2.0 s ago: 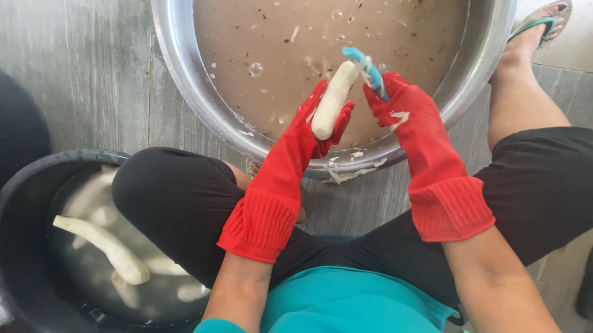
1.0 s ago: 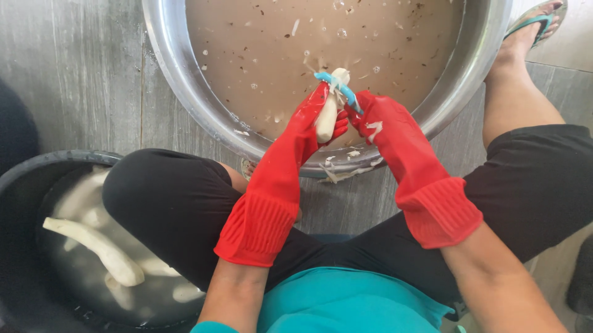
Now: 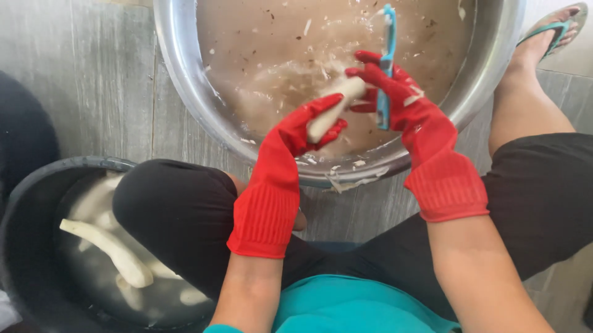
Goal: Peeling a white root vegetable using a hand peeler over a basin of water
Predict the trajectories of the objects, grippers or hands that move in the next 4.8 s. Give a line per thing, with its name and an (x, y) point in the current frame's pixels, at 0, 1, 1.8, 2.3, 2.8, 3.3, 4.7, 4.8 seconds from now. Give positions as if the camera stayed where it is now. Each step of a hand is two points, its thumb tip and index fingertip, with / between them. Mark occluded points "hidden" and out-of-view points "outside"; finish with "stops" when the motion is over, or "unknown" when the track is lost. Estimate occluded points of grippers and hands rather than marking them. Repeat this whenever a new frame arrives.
blue hand peeler: (386, 67) (372, 108) (380, 89) (372, 62) (367, 76) (354, 83) (346, 86) (373, 81)
slender peeled white root: (335, 107) (339, 102) (297, 98) (319, 103) (321, 102) (322, 99) (327, 109) (336, 110)
left hand: (335, 97)/(338, 109) (287, 106)/(256, 86) (297, 79)/(297, 80) (308, 85)/(334, 101) (306, 89)/(327, 98) (302, 94)/(323, 105) (320, 83)/(336, 91) (314, 99)/(336, 117)
right hand: (360, 71)/(354, 61) (354, 99)/(358, 104) (357, 92)/(369, 83) (371, 83)/(375, 71) (360, 99)/(361, 93) (350, 102)/(352, 98) (361, 109)/(363, 109) (377, 99)/(382, 99)

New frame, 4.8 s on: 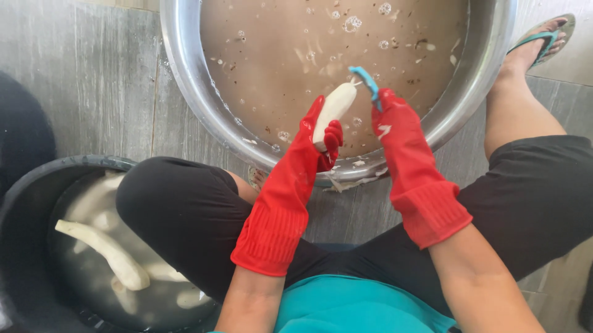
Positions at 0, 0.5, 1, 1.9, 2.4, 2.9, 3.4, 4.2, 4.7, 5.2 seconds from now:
blue hand peeler: (370, 85) (363, 82) (339, 104) (338, 129) (366, 103) (370, 109) (336, 142) (335, 147) (345, 137) (384, 129)
slender peeled white root: (334, 113) (339, 120) (326, 110) (315, 107) (279, 102) (300, 94) (305, 102) (290, 114) (305, 113) (330, 133)
left hand: (313, 102)/(334, 120) (367, 127)/(357, 110) (339, 120)/(331, 100) (295, 80)/(318, 76) (293, 98)/(267, 93) (283, 75)/(279, 70) (278, 90)/(294, 84) (265, 109)/(268, 89) (282, 105)/(288, 89) (313, 111)/(310, 106)
right hand: (374, 102)/(378, 103) (347, 84)/(340, 81) (344, 122)/(348, 107) (340, 147)/(345, 136) (361, 122)/(369, 122) (359, 102)/(344, 102) (323, 162)/(336, 141) (338, 168)/(341, 159) (329, 165)/(333, 132) (364, 128)/(353, 126)

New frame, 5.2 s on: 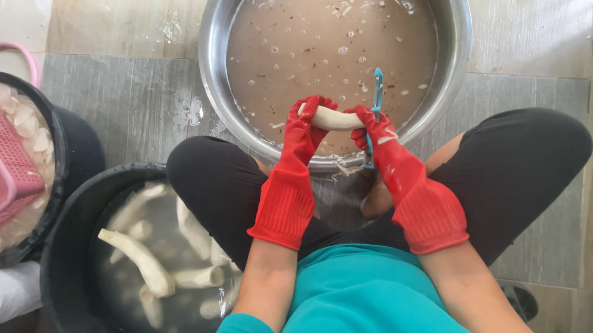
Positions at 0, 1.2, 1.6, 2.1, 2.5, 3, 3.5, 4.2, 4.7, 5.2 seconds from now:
blue hand peeler: (376, 109) (436, 66) (419, 80) (401, 74) (381, 59) (384, 91) (363, 87) (346, 92) (346, 52) hidden
slender peeled white root: (332, 117) (132, 131) (207, 251) (184, 210) hidden hidden hidden hidden hidden hidden
left hand: (316, 99)/(314, 98) (101, 143)/(129, 150) (192, 269)/(207, 269) (137, 268)/(169, 266) (190, 53)/(191, 40) (297, 101)/(294, 100) (328, 92)/(317, 86) (339, 90)/(320, 75) (338, 117)/(322, 118) (334, 137)/(339, 129)
right hand: (359, 109)/(351, 112) (406, 58)/(403, 63) (392, 70)/(389, 76) (396, 98)/(398, 97) (381, 79)/(377, 83) (380, 103)/(386, 103) (359, 106)/(363, 104) (350, 105)/(350, 105) (350, 50)/(355, 48) (303, 92)/(311, 88)

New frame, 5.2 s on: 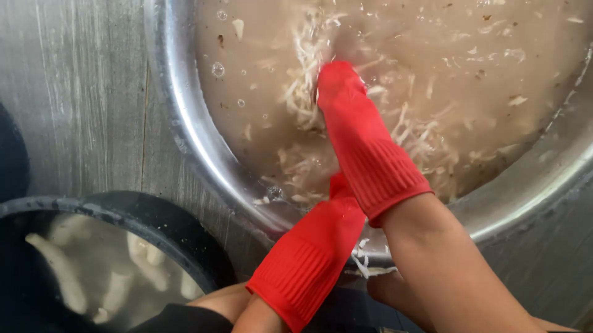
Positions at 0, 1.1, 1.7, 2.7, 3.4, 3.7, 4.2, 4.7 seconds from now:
blue hand peeler: hidden (393, 139) (450, 168) (404, 193) (411, 197) (396, 149) (380, 225) (349, 285)
thick blemished white root: hidden (328, 151) (355, 172) (355, 182) (321, 181) (315, 197) (339, 183) (328, 167)
left hand: (350, 203)/(359, 181) (343, 169)/(321, 148) (364, 191)/(359, 156) (325, 158)/(313, 141) (286, 158)/(296, 147) (286, 169)/(282, 169) (304, 153)/(319, 149) (292, 131)/(331, 125)
right hand: (318, 106)/(331, 95) (381, 163)/(388, 160) (416, 172)/(415, 156) (368, 185)/(377, 174) (369, 201)/(377, 175) (395, 159)/(395, 143) (366, 259)/(377, 214) (354, 319)/(360, 282)

